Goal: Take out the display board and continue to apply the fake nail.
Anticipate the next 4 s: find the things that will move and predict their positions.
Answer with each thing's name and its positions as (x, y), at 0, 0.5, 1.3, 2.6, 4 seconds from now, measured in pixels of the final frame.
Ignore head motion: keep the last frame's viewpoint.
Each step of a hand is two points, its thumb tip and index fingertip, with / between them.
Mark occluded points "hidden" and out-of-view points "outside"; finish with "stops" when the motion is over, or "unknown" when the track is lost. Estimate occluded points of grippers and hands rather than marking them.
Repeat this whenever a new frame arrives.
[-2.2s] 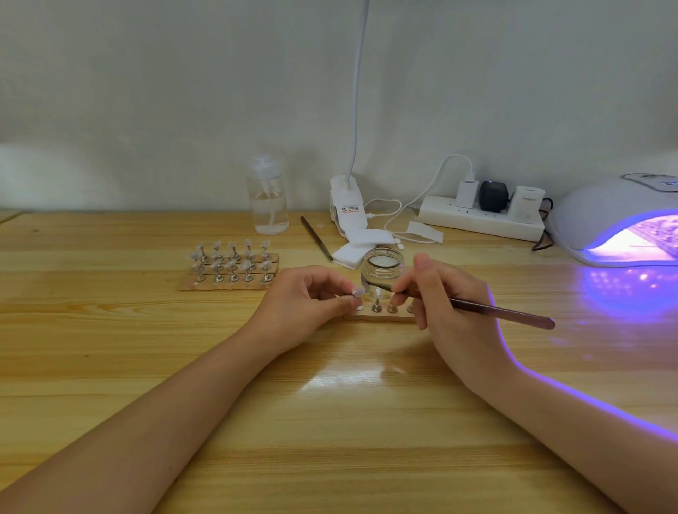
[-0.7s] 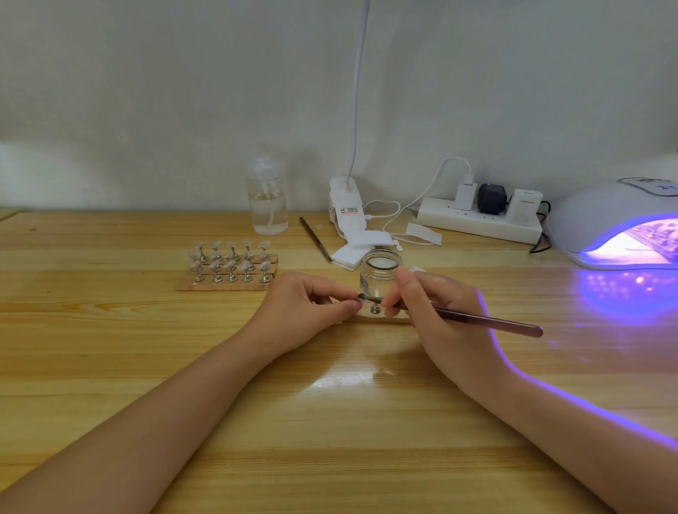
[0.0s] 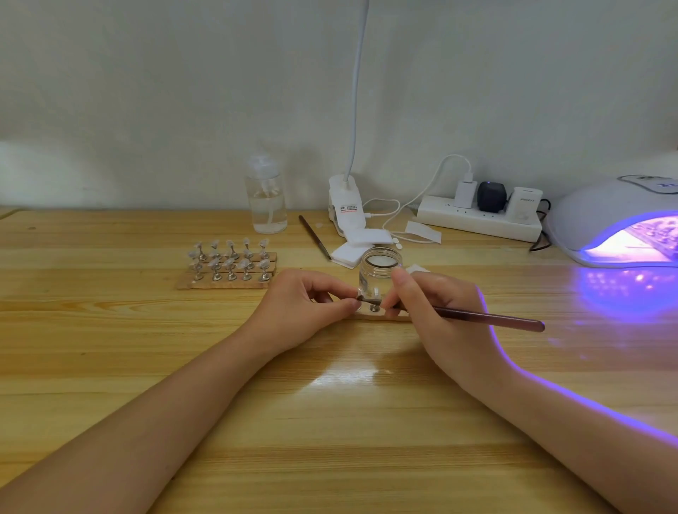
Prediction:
brown nail brush: (451, 314) (450, 313) (454, 311) (455, 306) (482, 293)
left hand: (359, 303)/(365, 293) (360, 303)/(365, 294) (361, 302)/(366, 291) (361, 298)/(367, 290) (374, 305)/(362, 299)
right hand: (392, 269)/(379, 311) (390, 266)/(380, 306) (402, 267)/(383, 308) (404, 262)/(381, 294) (439, 242)/(409, 274)

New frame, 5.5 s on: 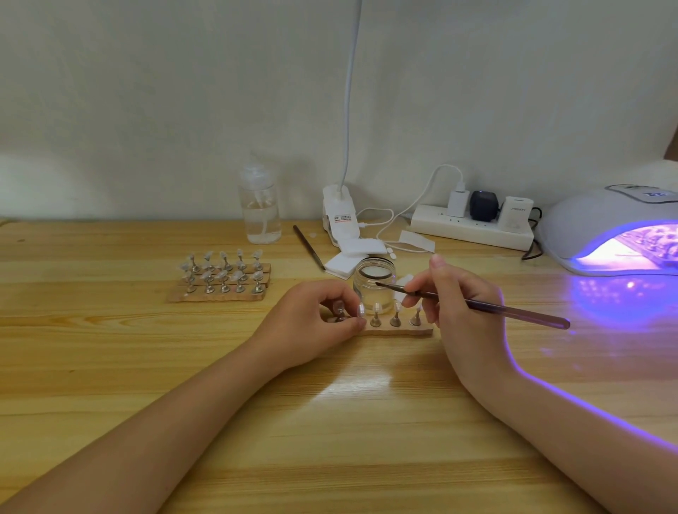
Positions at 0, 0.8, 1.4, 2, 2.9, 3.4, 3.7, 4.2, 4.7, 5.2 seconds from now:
brown nail brush: (472, 304) (486, 262) (399, 233) (443, 220) (473, 229) (463, 293) (444, 325) (438, 334) stops
fake nail on metal holder: (360, 313) (330, 272) (334, 272) (337, 272) (341, 274) (342, 276) (350, 283) stops
left hand: (366, 321)/(365, 319) (343, 275)/(344, 263) (341, 283)/(345, 267) (340, 280)/(346, 269) (343, 282)/(350, 273) (345, 284)/(354, 271) (351, 293)/(361, 282) (351, 294)/(361, 278) stops
right hand: (430, 255)/(404, 287) (435, 218)/(434, 242) (354, 233)/(387, 258) (407, 201)/(422, 237) (444, 201)/(445, 234) (423, 234)/(399, 266) (406, 270)/(379, 295) (397, 277)/(378, 305) stops

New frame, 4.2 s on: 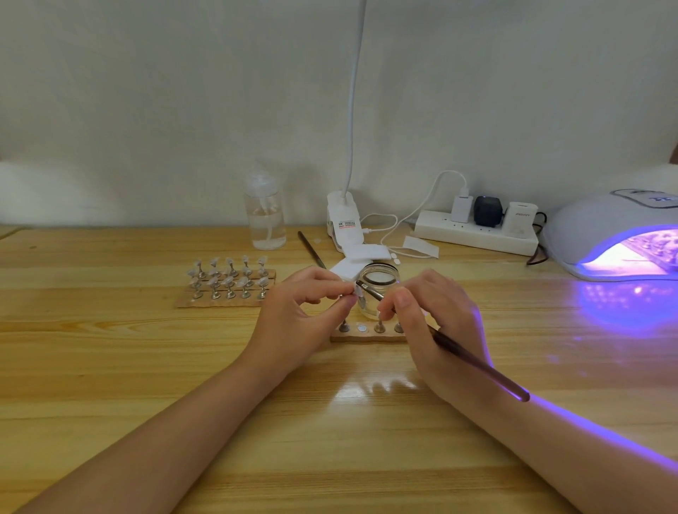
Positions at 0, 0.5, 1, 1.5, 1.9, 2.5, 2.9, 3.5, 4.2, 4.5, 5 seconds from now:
brown nail brush: (442, 340) (439, 339) (441, 341) (450, 341) (441, 337) (460, 338) (444, 337) (447, 337) (458, 338) (444, 335) (453, 330)
right hand: (401, 284)/(382, 311) (399, 284)/(381, 313) (399, 286)/(380, 315) (407, 286)/(387, 321) (405, 282)/(381, 310) (420, 279)/(391, 316) (405, 281)/(381, 310) (410, 282)/(383, 311) (418, 281)/(389, 312) (407, 280)/(380, 311) (418, 278)/(387, 311)

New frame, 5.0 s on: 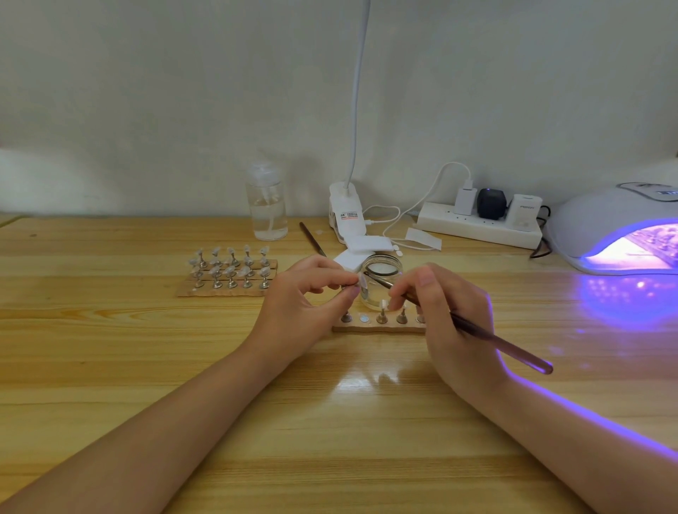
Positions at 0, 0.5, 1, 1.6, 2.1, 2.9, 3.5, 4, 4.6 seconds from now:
brown nail brush: (458, 320) (461, 322) (447, 322) (452, 325) (462, 325) (471, 318) (455, 319) (468, 309) (446, 323)
right hand: (423, 268)/(390, 301) (421, 266)/(391, 305) (411, 269)/(381, 296) (413, 271)/(387, 300) (421, 268)/(393, 309) (430, 264)/(396, 309) (419, 264)/(387, 298) (429, 257)/(401, 294) (404, 270)/(382, 297)

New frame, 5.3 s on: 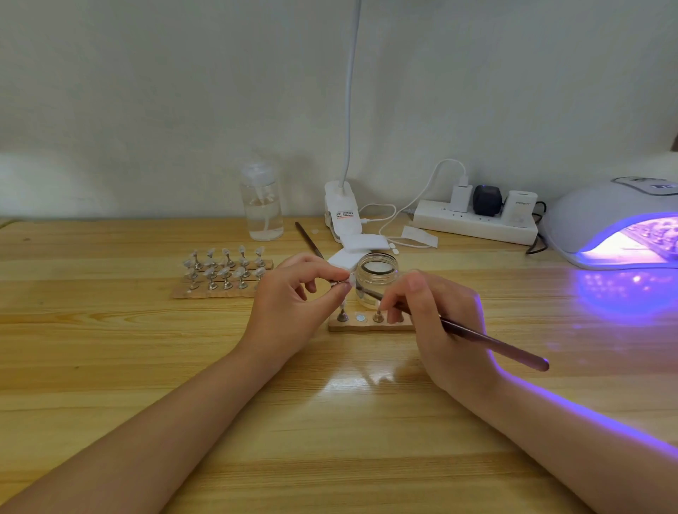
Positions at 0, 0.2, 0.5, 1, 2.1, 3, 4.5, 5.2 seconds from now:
brown nail brush: (451, 327) (437, 322) (438, 326) (434, 322) (438, 324) (444, 322) (443, 319) (444, 313)
right hand: (411, 267)/(379, 306) (398, 268)/(374, 297) (396, 271)/(371, 304) (394, 269)/(373, 295) (396, 270)/(371, 301) (401, 269)/(378, 308) (404, 268)/(375, 305) (405, 264)/(377, 303)

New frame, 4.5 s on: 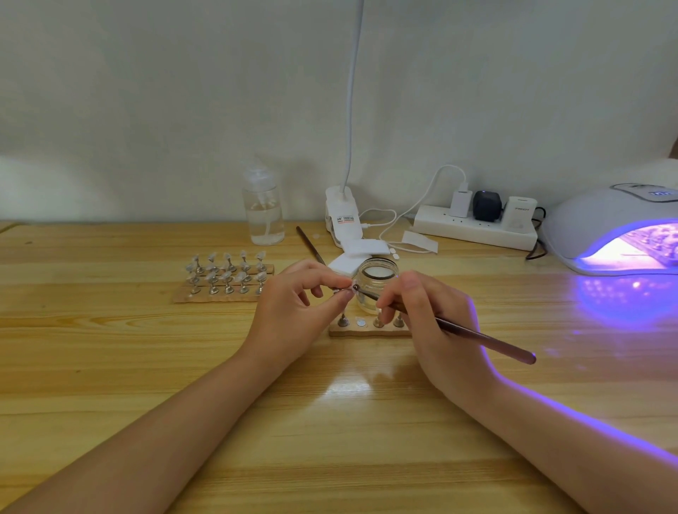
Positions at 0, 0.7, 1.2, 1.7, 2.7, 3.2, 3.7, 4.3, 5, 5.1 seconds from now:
brown nail brush: (444, 324) (445, 319) (458, 324) (443, 323) (481, 294) (478, 294) (476, 295) stops
fake nail on metal holder: (350, 288) (349, 287) (349, 280) (355, 286) (361, 296) (364, 309) (364, 312) (350, 313) stops
left hand: (354, 292)/(359, 282) (356, 291)/(359, 282) (354, 289)/(354, 276) (355, 292)/(361, 281) (369, 297)/(370, 296) (372, 313)/(368, 272) (374, 321)/(364, 283) (370, 329)/(368, 302) (378, 323)/(373, 320) (379, 323)/(374, 320)
right hand: (405, 274)/(376, 311) (406, 270)/(378, 308) (416, 272)/(381, 312) (405, 273)/(377, 305) (459, 247)/(422, 279) (451, 249)/(416, 282) (450, 249)/(414, 283) (446, 251)/(411, 282) (440, 254)/(410, 286) (439, 255)/(410, 287)

